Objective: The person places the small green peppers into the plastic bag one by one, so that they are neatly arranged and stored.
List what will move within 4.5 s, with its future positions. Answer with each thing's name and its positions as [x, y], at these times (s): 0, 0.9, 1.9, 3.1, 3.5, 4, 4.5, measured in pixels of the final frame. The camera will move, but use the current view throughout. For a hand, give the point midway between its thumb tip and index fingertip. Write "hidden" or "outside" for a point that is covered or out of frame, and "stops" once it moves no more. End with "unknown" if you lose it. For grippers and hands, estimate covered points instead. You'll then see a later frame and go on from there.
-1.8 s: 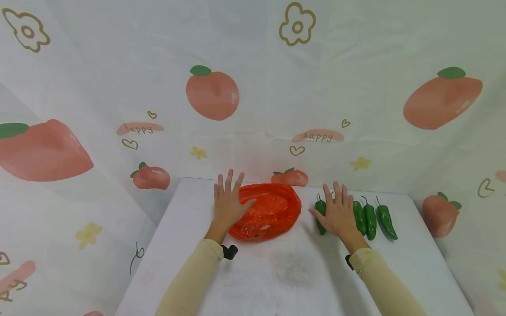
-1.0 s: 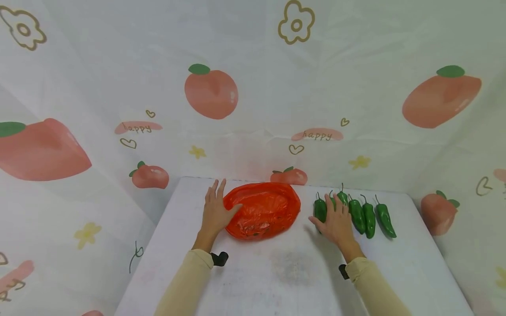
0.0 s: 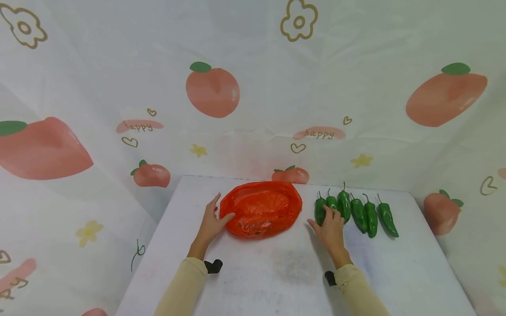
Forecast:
small green pepper: [320, 212] [318, 211] [318, 210] [299, 207] [289, 204] [280, 201] [269, 202]
right hand: [317, 214] [320, 215] [320, 210] [297, 202] [287, 196] [278, 192] [267, 192]

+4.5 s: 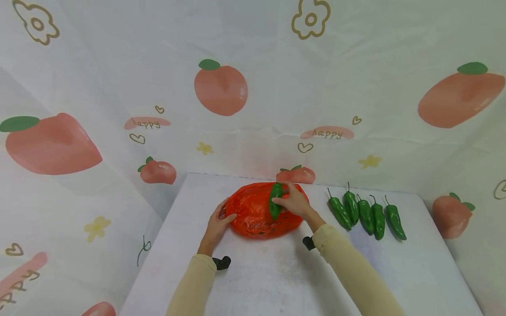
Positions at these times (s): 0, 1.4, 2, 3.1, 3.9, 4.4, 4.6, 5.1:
small green pepper: [275, 201] [256, 214] stops
right hand: [273, 192] [255, 206] [254, 207] [253, 210] [251, 207] [260, 206] [264, 205] [276, 205]

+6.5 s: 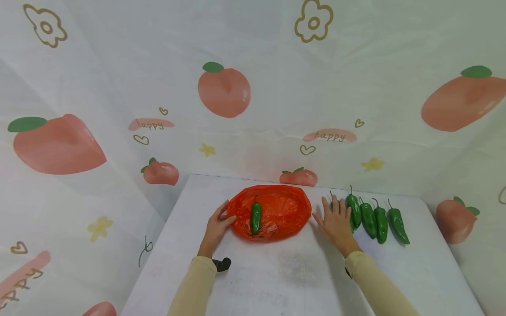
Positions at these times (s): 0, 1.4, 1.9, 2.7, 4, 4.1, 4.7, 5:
small green pepper: hidden [337, 214] [336, 213] [328, 206] [302, 203] [300, 202] [288, 208] [282, 209]
right hand: [319, 207] [338, 210] [338, 207] [328, 198] [301, 194] [300, 193] [287, 199] [281, 200]

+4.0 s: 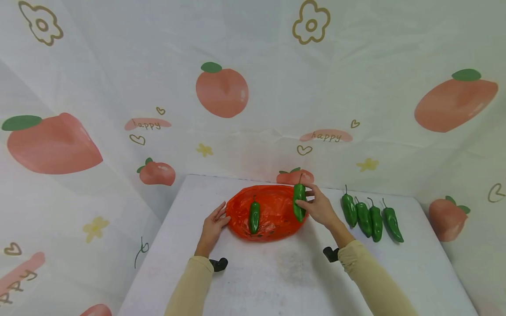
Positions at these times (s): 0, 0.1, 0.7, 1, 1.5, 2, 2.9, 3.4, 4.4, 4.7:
small green pepper: [299, 202] [297, 201] [285, 208] [279, 209] [270, 211] [266, 214] stops
right hand: [298, 193] [297, 193] [284, 198] [278, 200] [269, 202] [265, 206] [264, 208] stops

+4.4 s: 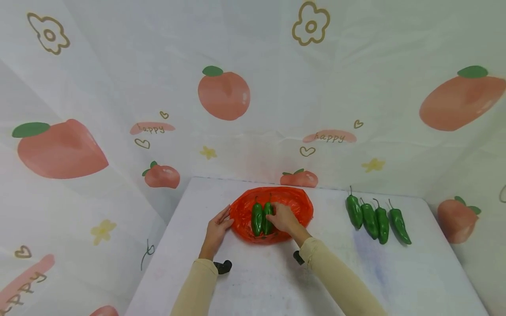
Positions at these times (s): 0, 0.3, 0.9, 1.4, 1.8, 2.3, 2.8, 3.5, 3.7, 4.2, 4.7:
right hand: [266, 212] [265, 213] [267, 209] [271, 210] [278, 210] [287, 210] [296, 212] [310, 212] [314, 213] [324, 214] [338, 211]

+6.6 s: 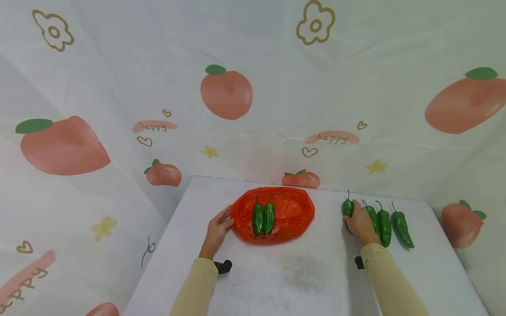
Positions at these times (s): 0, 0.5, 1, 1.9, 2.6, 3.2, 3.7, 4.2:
small green pepper: [348, 213] [348, 215] [344, 215] [335, 213] [320, 211] [308, 210] [298, 210] [291, 210]
right hand: [351, 210] [350, 209] [347, 208] [337, 204] [323, 201] [309, 201] [300, 200] [292, 199]

